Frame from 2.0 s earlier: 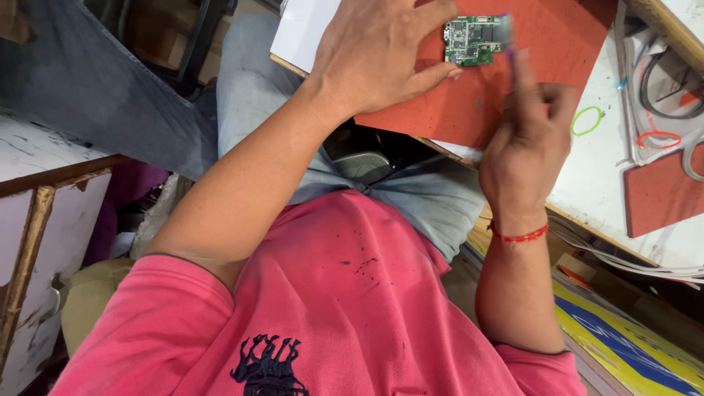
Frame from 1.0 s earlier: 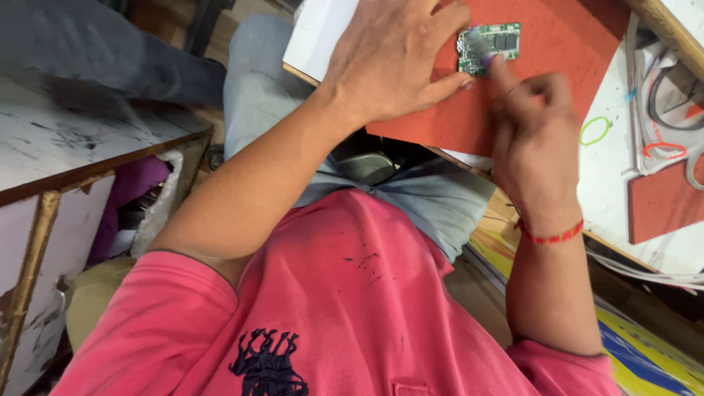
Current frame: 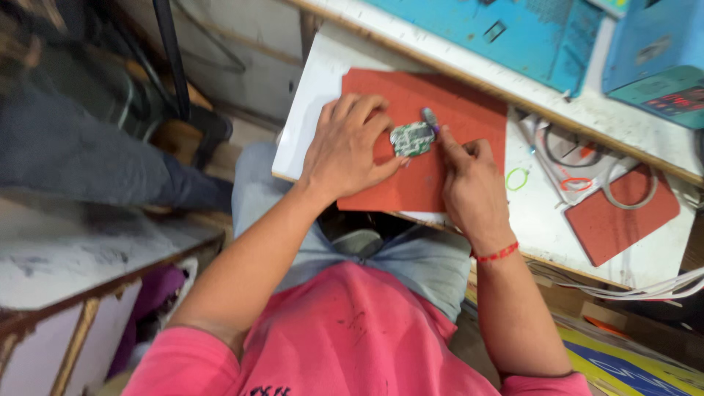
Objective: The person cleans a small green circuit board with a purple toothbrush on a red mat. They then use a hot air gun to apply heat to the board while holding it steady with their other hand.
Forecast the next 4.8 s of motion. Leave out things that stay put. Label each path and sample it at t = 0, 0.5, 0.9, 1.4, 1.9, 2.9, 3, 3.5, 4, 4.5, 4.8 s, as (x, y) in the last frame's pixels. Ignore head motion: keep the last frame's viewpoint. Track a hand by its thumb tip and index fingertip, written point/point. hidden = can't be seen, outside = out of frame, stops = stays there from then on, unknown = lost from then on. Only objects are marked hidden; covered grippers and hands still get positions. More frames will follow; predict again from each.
purple toothbrush: (436, 129) (432, 134) (418, 140) (411, 143) (415, 134) (441, 120) (406, 135) (402, 141) (408, 137) (407, 137) (426, 122)
small green circuit board: (412, 139) (411, 139) (418, 132) (414, 128) stops
left hand: (401, 163)/(387, 130) (399, 162)/(387, 129) (398, 128)/(362, 51) (399, 154)/(391, 121) (400, 152)/(387, 119) (395, 152)/(385, 121) (395, 146)/(388, 111) stops
right hand: (452, 159)/(443, 128) (443, 161)/(437, 136) (435, 170)/(421, 141) (441, 179)/(419, 142) (440, 167)/(419, 132) (463, 157)/(447, 120) (437, 165)/(411, 136) (435, 171)/(412, 140) (440, 165)/(413, 131) (431, 171)/(413, 139) (444, 155)/(430, 124)

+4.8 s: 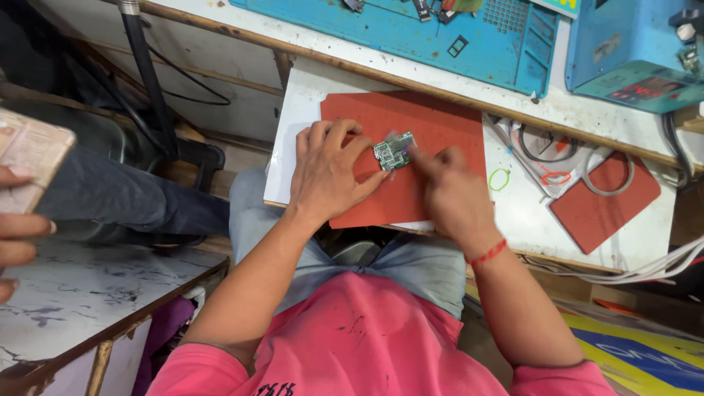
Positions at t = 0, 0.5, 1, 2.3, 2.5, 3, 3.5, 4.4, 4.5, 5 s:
purple toothbrush: (408, 147) (414, 145) (401, 151) (397, 152) (395, 162) (403, 161) (390, 169) (408, 153) (411, 147) (412, 142)
right hand: (429, 177)/(412, 149) (431, 172)/(419, 145) (427, 182)/(404, 150) (428, 182)/(403, 150) (424, 189)/(402, 155) (428, 196)/(410, 160) (414, 195)/(395, 167) (430, 173)/(408, 148) (432, 173)/(413, 144) (437, 172)/(417, 138)

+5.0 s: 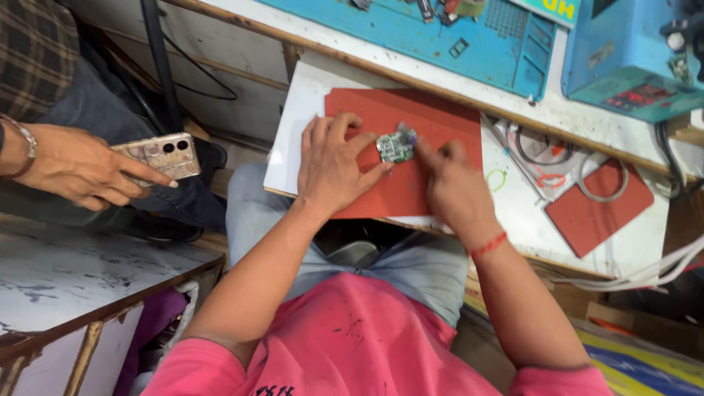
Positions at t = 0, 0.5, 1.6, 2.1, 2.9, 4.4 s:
purple toothbrush: (414, 141) (412, 138) (429, 140) (330, 154) (360, 118) (350, 127)
small green circuit board: (396, 146) (393, 148) (404, 145) (373, 132) (384, 111) (369, 115)
left hand: (386, 170)/(374, 139) (385, 170)/(373, 141) (391, 166)/(380, 136) (338, 159)/(337, 184) (333, 151)/(351, 117) (327, 155)/(331, 127)
right hand: (436, 170)/(418, 137) (425, 168)/(417, 140) (447, 165)/(436, 139) (362, 167)/(356, 118) (388, 131)/(386, 93) (384, 127)/(381, 98)

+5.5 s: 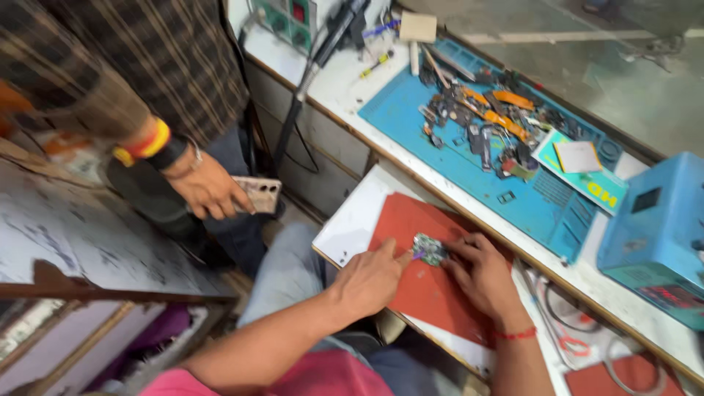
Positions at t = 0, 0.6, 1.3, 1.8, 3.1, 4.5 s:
purple toothbrush: (415, 255) (413, 251) (416, 251) (409, 245) (420, 255) (426, 243)
left hand: (390, 265)/(407, 246) (395, 263)/(404, 254) (393, 263)/(410, 249) (388, 265)/(405, 252) (398, 269)/(411, 253) (411, 260)/(413, 247)
right hand: (447, 255)/(447, 238) (449, 268)/(451, 252) (443, 265)/(445, 247) (443, 272)/(444, 252) (441, 264)/(441, 246) (439, 264)/(444, 247)

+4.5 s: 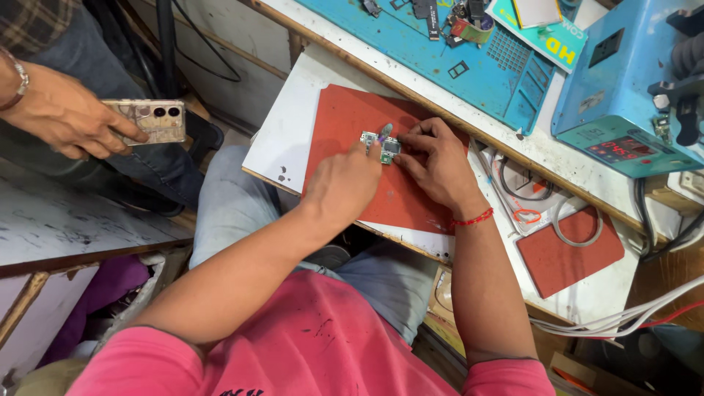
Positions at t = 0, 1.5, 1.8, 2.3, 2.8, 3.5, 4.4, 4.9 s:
purple toothbrush: (380, 139) (365, 160) (367, 144) (359, 131) (363, 137) (368, 147) (372, 160) (373, 156)
left hand: (366, 161)/(366, 146) (338, 192)/(354, 159) (343, 177)/(360, 146) (340, 161)/(354, 129) (338, 172)/(352, 142) (346, 175)/(360, 147) (361, 185)/(370, 161) (356, 179)/(370, 154)
right hand: (397, 160)/(401, 139) (398, 163)/(396, 139) (401, 159)/(399, 136) (389, 154)/(400, 131) (394, 156)/(398, 134) (398, 155)/(400, 135) (402, 147)/(413, 106) (404, 164)/(401, 134)

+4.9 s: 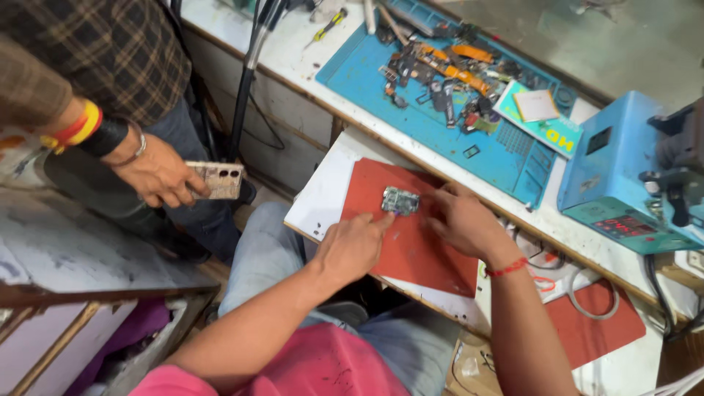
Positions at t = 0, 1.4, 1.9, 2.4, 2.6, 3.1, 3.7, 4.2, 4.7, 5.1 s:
purple toothbrush: (394, 213) (387, 206) (393, 214) (389, 214) (386, 213) (390, 216) (395, 219) (378, 198) (378, 202) (384, 218)
left hand: (379, 233)/(391, 212) (365, 227)/(381, 203) (363, 240)/(383, 212) (367, 240)/(383, 214) (365, 237)/(381, 211) (366, 245)/(384, 214) (371, 239)/(383, 214) (361, 226)/(374, 200) (358, 234)/(370, 204) (366, 245)/(376, 222)
right hand: (422, 221)/(418, 196) (416, 214)/(420, 199) stops

